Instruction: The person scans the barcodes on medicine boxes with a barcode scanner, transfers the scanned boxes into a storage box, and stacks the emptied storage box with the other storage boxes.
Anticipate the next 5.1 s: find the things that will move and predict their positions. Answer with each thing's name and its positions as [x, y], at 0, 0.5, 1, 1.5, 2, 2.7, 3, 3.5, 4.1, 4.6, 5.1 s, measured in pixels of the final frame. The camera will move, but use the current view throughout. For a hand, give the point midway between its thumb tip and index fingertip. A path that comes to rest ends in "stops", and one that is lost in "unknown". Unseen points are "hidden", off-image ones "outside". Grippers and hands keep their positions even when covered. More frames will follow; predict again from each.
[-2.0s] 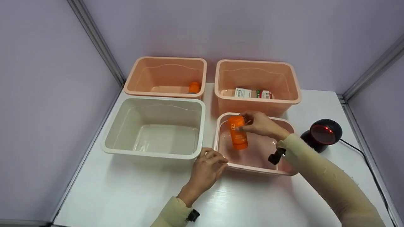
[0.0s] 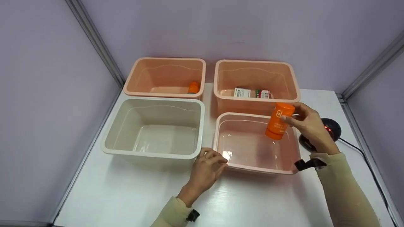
orange medicine bottle: [279, 121] [296, 122] [307, 126] [319, 132] [322, 141] [323, 148] [321, 149] [319, 150] [314, 147] [311, 143] [310, 142]
right hand: [282, 111] [300, 114] [311, 118] [324, 124] [328, 133] [329, 140] [326, 142] [325, 142] [319, 140] [315, 136] [314, 135]

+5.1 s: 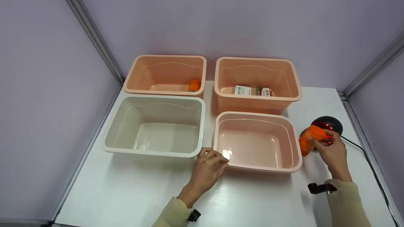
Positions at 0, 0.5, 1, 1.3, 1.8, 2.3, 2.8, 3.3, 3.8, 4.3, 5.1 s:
orange medicine bottle: [311, 140] [317, 144] [319, 146] [321, 147] [323, 148] [326, 148] [321, 146] [319, 146] [319, 144] [321, 138] [318, 128]
right hand: [315, 133] [323, 137] [326, 141] [326, 141] [329, 142] [330, 142] [327, 140] [325, 140] [325, 137] [327, 133] [323, 121]

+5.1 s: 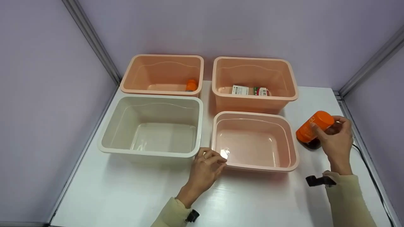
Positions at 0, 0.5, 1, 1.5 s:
orange medicine bottle: [314, 127] [305, 119] [292, 111] [278, 103]
right hand: [320, 120] [309, 112] [296, 105] [282, 96]

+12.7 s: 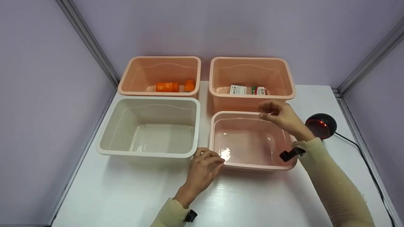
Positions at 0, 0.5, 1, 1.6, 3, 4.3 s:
light pink plastic storage box: [252, 140] [252, 140] [252, 140] [252, 140] [252, 140] [260, 136]
right hand: [258, 110] [267, 114] [275, 116] [286, 120] [289, 125] [302, 117]

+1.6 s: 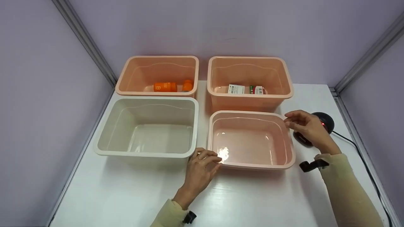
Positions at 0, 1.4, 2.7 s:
light pink plastic storage box: [251, 139] [251, 139] [258, 135]
right hand: [285, 119] [287, 124] [300, 116]

